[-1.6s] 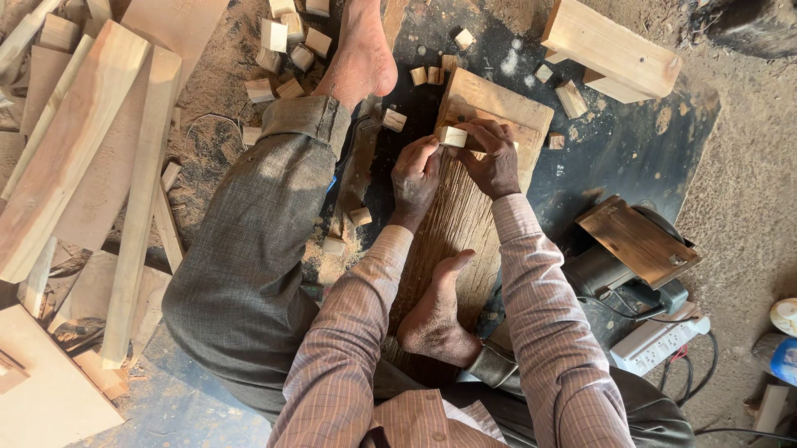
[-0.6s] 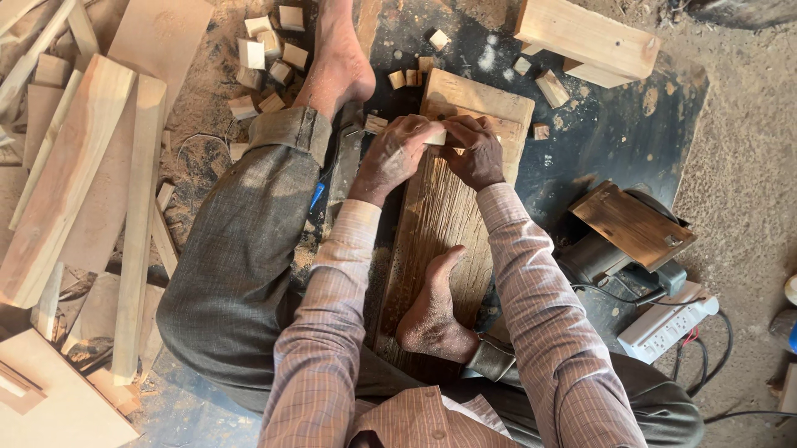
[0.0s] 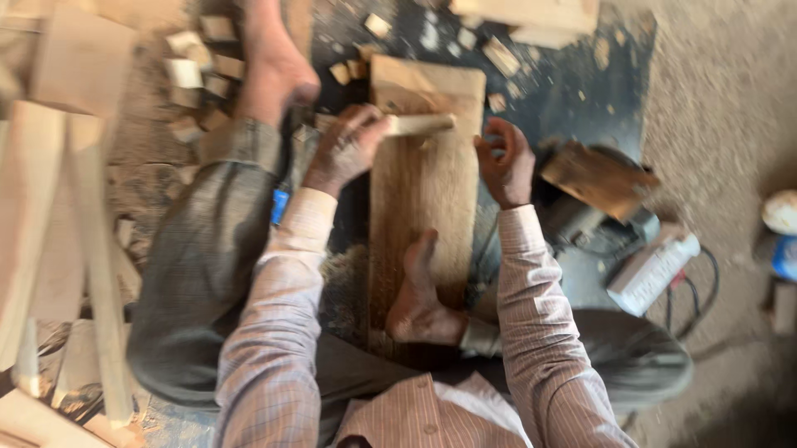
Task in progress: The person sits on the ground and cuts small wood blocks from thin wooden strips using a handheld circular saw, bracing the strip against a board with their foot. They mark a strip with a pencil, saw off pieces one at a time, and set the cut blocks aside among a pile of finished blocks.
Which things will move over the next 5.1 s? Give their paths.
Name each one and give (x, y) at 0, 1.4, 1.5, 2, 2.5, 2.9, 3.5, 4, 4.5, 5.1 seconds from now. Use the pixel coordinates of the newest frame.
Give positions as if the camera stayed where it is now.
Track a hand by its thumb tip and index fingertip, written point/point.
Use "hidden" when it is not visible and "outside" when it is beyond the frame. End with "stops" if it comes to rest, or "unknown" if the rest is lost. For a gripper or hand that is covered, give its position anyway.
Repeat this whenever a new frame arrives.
handheld circular saw: (598, 199) (598, 199) (598, 199) (598, 199) (598, 199) (598, 199) (596, 196) (586, 187) (579, 191) (565, 183)
thin wooden strip: (413, 124) (416, 124) (415, 124) (415, 124) (413, 123) (412, 124) (403, 121) (392, 116) stops
small wooden block: hidden hidden hidden hidden hidden (417, 210) (420, 211) (420, 211) (420, 210) (441, 218)
pencil with yellow end: hidden (428, 149) (428, 148) (426, 146) (508, 176) (483, 225) stops
left hand: (378, 133)/(389, 124) (365, 130)/(382, 122) (365, 129)/(382, 122) (371, 133)/(379, 124) (373, 136)/(378, 123) (402, 194)/(417, 194) (372, 116)/(366, 106) (355, 108)/(355, 106) (411, 203)/(424, 184) (354, 102)/(349, 78)
right hand: (472, 146)/(484, 132) (425, 159)/(420, 142) (423, 158)/(417, 141) (421, 155)/(419, 138) (491, 184)/(498, 202) (491, 211)/(501, 223) (655, 204)/(624, 203) (644, 200)/(637, 199) (644, 189)/(629, 189) (614, 180)/(607, 186)

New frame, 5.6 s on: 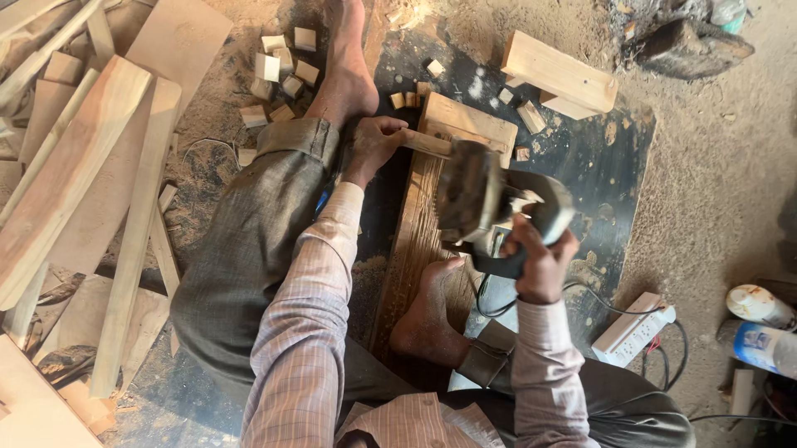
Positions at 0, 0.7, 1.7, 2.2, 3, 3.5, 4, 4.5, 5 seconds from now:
handheld circular saw: (496, 205) (453, 193) (449, 188) (450, 187) (446, 181) (445, 173) (447, 160) (478, 171) (580, 241)
small pale wooden block: hidden hidden hidden hidden hidden hidden hidden (400, 118) (388, 94)
left hand: (411, 133)/(405, 124) (416, 131)/(413, 121) (419, 128)/(414, 121) (419, 128)/(415, 121) (420, 128)/(415, 120) (420, 127)/(416, 121) (419, 129)/(415, 122) (399, 114)/(395, 104) (442, 210)/(440, 198)
right hand: (522, 221)/(525, 212) (472, 201)/(478, 200) (474, 197)/(479, 200) (471, 195)/(478, 199) (473, 190)/(478, 194) (475, 182)/(478, 186) (476, 170)/(479, 175) (520, 180)/(525, 178) (618, 249)/(608, 250)

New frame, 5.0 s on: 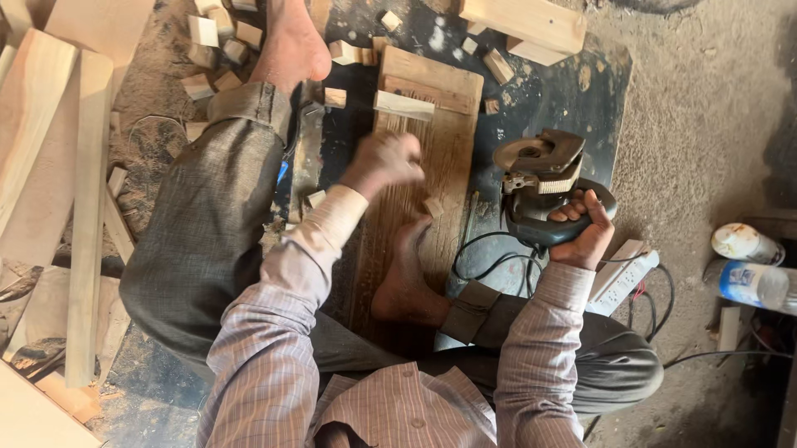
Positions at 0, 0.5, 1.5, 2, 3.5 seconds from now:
handheld circular saw: (550, 189) (556, 199) (573, 196) stops
thin wooden strip: (405, 106) (405, 106) (403, 112) (406, 114) (419, 116)
small wooden block: (432, 207) (421, 174) (394, 98) stops
left hand: (413, 173)/(411, 161) (435, 198)/(432, 189) (384, 114)/(388, 88) (384, 116)/(387, 85) (384, 123)/(380, 109)
right hand: (593, 196)/(584, 198) (603, 207)/(594, 214) (620, 218)/(599, 206) (653, 228)/(651, 228) (394, 121)/(400, 97)

